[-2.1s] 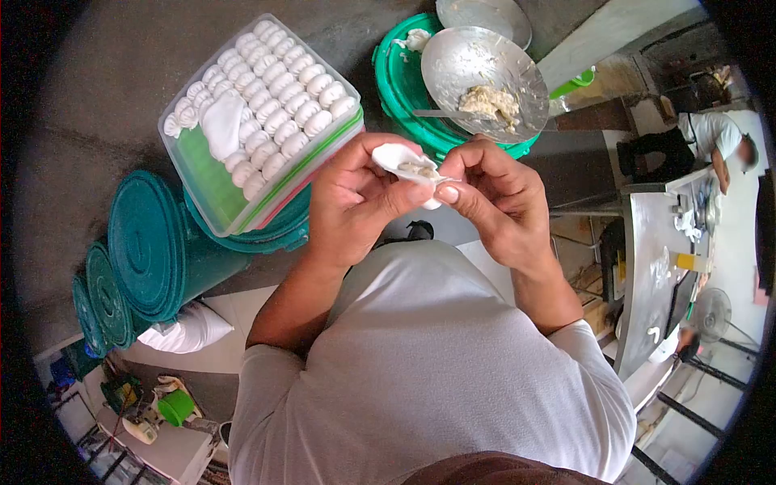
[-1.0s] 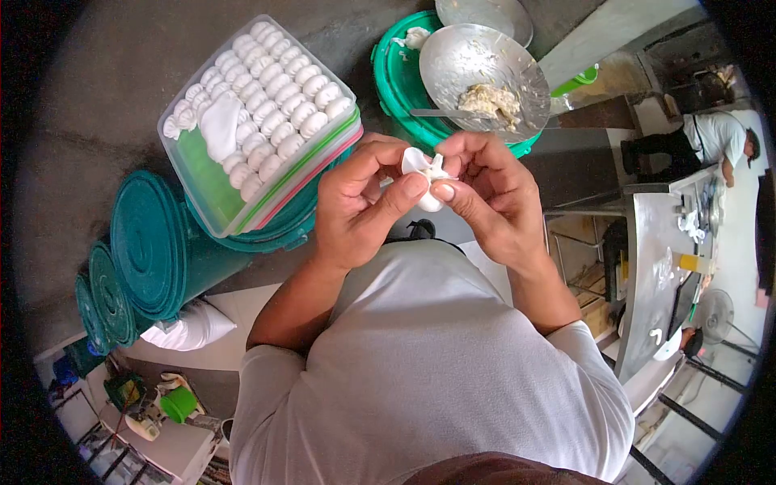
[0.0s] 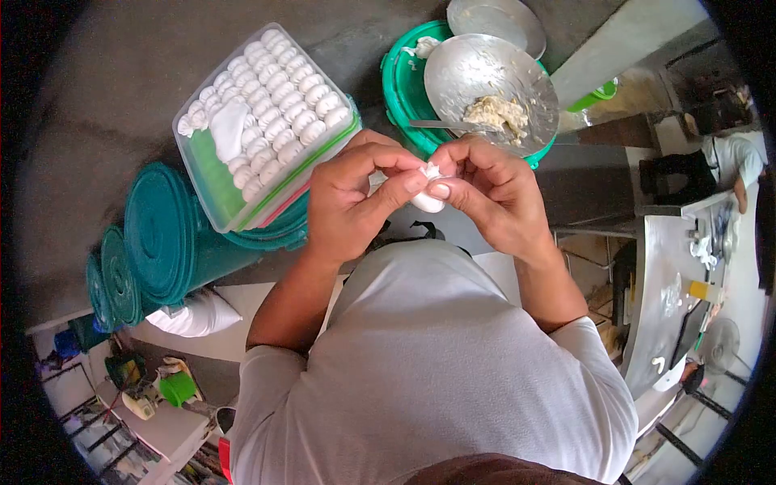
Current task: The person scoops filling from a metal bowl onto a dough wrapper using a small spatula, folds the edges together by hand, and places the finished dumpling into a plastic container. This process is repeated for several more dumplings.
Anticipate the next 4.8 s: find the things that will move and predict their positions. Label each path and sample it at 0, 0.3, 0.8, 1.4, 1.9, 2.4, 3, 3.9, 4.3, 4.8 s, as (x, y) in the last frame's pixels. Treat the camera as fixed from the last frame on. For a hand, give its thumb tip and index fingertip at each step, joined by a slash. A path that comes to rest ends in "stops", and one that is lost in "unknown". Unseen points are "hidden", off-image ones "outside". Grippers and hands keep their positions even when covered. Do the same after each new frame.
white pleated dumpling: (427, 189) (437, 188) (412, 166) (307, 164) (238, 169) (201, 173) (162, 140) (192, 126) (189, 133) (189, 133)
left hand: (417, 174)/(412, 163) (429, 168)/(426, 159) (393, 147)/(412, 139) (309, 177)/(304, 137) (238, 180)/(233, 148) (199, 182)/(192, 156) (165, 145)/(155, 127) (186, 136)/(182, 117) (168, 138)/(155, 126) (172, 149)/(170, 139)
right hand: (440, 181)/(437, 166) (447, 182)/(444, 169) (431, 168)/(418, 142) (316, 145)/(328, 161) (239, 145)/(254, 166) (200, 151)/(222, 163) (190, 123)/(185, 118) (198, 117)/(195, 107) (187, 136)/(169, 110) (209, 108)/(208, 98)

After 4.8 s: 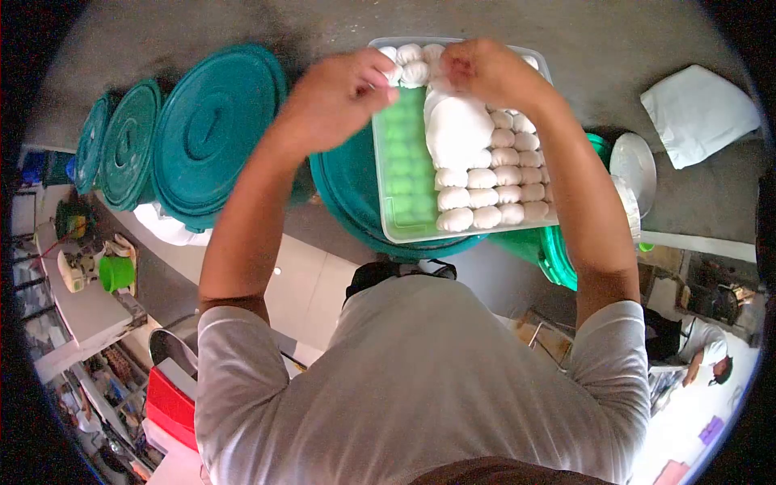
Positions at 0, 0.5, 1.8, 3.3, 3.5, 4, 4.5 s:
white dough wrapper / dumpling: (458, 129) (458, 132) (557, 194) (600, 219) (614, 251) (603, 313) (588, 308)
white round dough wrapper: hidden hidden (547, 181) (532, 156) (520, 161) stops
left hand: (390, 91)/(386, 72) (421, 100)/(416, 80) (557, 185)/(563, 170) (526, 139)/(535, 126) (541, 142)/(548, 113) (593, 263)/(592, 256) (594, 264)/(596, 259)
right hand: (449, 81)/(450, 67) (472, 97)/(467, 86) (588, 182)/(584, 181) (623, 224)/(609, 193) (645, 256)/(632, 234) (626, 320)/(620, 308) (611, 307)/(602, 298)

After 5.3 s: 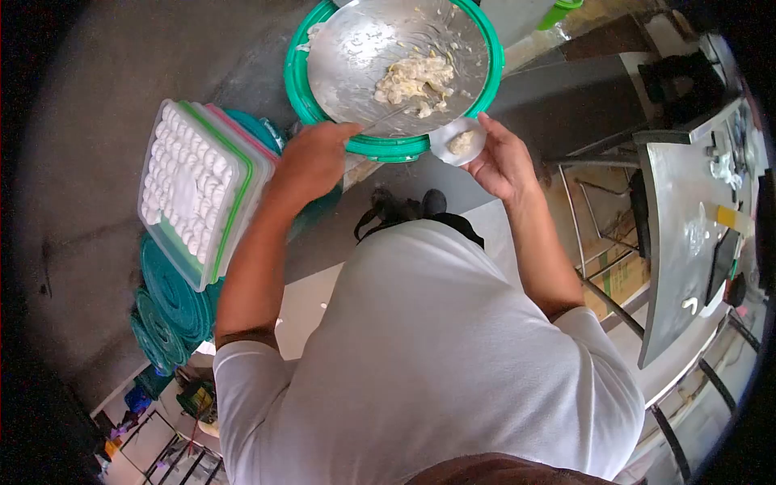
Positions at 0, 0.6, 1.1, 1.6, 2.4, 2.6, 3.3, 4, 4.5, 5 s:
white dough wrapper / dumpling: (458, 142) (460, 135) (465, 140) (456, 134) (422, 112) (406, 116) (313, 199) (199, 308) (185, 316) (196, 321)
small metal spatula: (386, 119) (411, 121) (432, 146) (417, 151) (331, 134) stops
left hand: (340, 136)/(353, 125) (359, 147)/(376, 129) (378, 159)/(399, 144) (352, 160)/(373, 142) (401, 107)/(412, 98) (369, 116)/(383, 104) (341, 215)/(315, 162) (218, 316)/(192, 289) (192, 331)/(181, 304) (210, 328)/(188, 310)
right hand: (483, 111)/(463, 112) (487, 107)/(466, 108) (493, 109)/(463, 111) (486, 104)/(451, 109) (435, 106)/(423, 89) (420, 152)/(417, 108) (365, 218)/(362, 133) (210, 310)/(201, 300) (197, 319)/(185, 314) (206, 324)/(190, 316)

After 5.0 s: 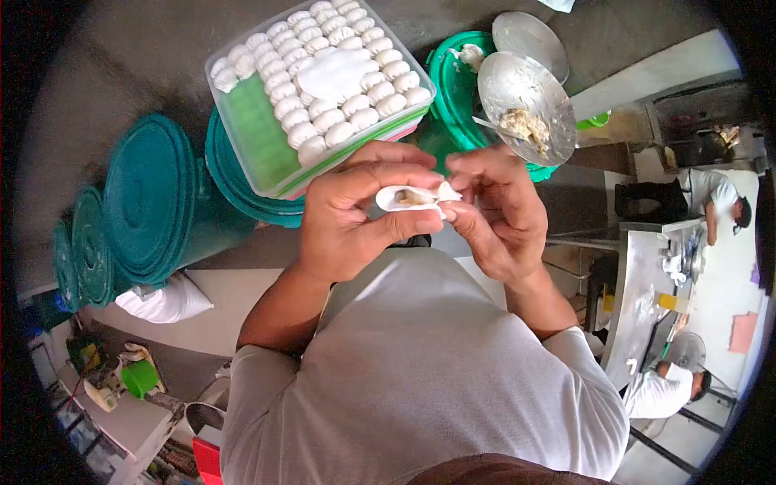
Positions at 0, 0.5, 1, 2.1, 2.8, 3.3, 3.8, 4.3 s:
white dough wrapper / dumpling: (415, 198) (484, 190) (527, 187) (374, 159) (302, 124) (202, 107) (186, 106) (199, 99)
left hand: (432, 217)/(427, 173) (520, 212)/(517, 178) (561, 188)/(553, 164) (349, 144)/(343, 129) (287, 135)/(290, 95) (197, 109)/(186, 90) (176, 108)/(167, 93) (186, 102)/(180, 86)
right hand: (446, 205)/(450, 179) (526, 202)/(534, 183) (566, 194)/(575, 175) (377, 142)/(378, 128) (302, 107)/(316, 120) (280, 66)/(293, 43) (229, 90)/(211, 42) (227, 77)/(218, 29)

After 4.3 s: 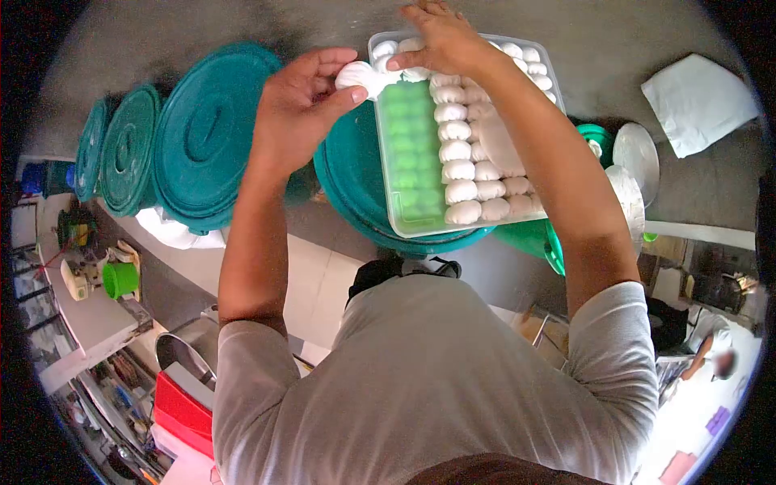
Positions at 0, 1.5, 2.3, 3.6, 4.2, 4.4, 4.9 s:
white dough wrapper / dumpling: (360, 80) (423, 80) (392, 71) stops
white round dough wrapper: (498, 143) (500, 154) (561, 202) (586, 295) (593, 285) stops
small metal spatula: hidden hidden hidden (604, 243) (608, 286) (599, 260) (610, 286)
left hand: (361, 86)/(354, 58) (428, 80)/(427, 44) (576, 208)/(589, 174) (600, 241)/(601, 236) (604, 280)/(606, 277) (603, 242)/(601, 237) (602, 284)/(607, 279)
right hand: (391, 67)/(399, 3) (488, 136)/(507, 124) (608, 192)/(608, 190) (612, 301)/(606, 292) (619, 289)/(613, 280) stops

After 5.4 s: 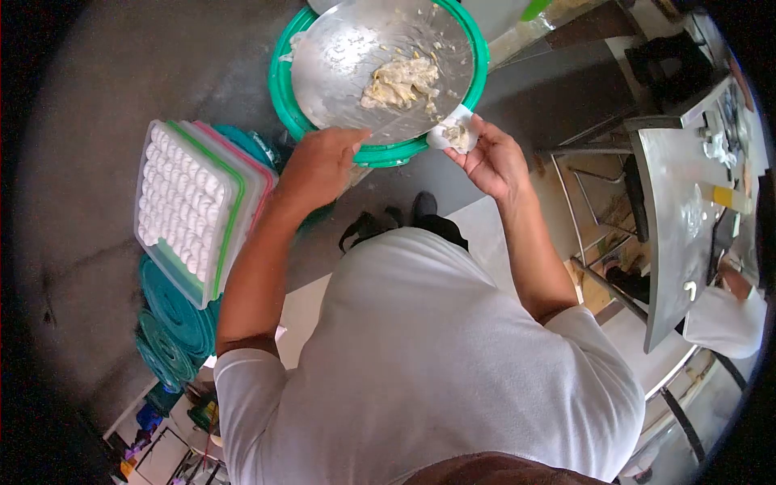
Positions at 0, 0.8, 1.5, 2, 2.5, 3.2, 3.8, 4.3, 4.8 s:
white round dough wrapper: (453, 132) (461, 137) (462, 146) (418, 144) (320, 214) (214, 339) (209, 357) (220, 363) (226, 355)
small metal spatula: (390, 126) (422, 160) (418, 159) (325, 141) stops
left hand: (354, 146)/(365, 131) (367, 176)/(383, 156) (360, 175)/(378, 157) (397, 141)/(410, 134) (326, 251)/(326, 200) (232, 351)/(204, 331) (235, 374)/(208, 344) (245, 370)/(219, 354) (248, 371)/(229, 344)
right hand: (479, 114)/(458, 111) (490, 116)/(462, 117) (486, 123)/(458, 121) (446, 127)/(428, 119) (343, 240)/(334, 189) (239, 344)/(224, 321) (224, 363)/(212, 358) (236, 372)/(224, 367) (246, 362)/(233, 357)

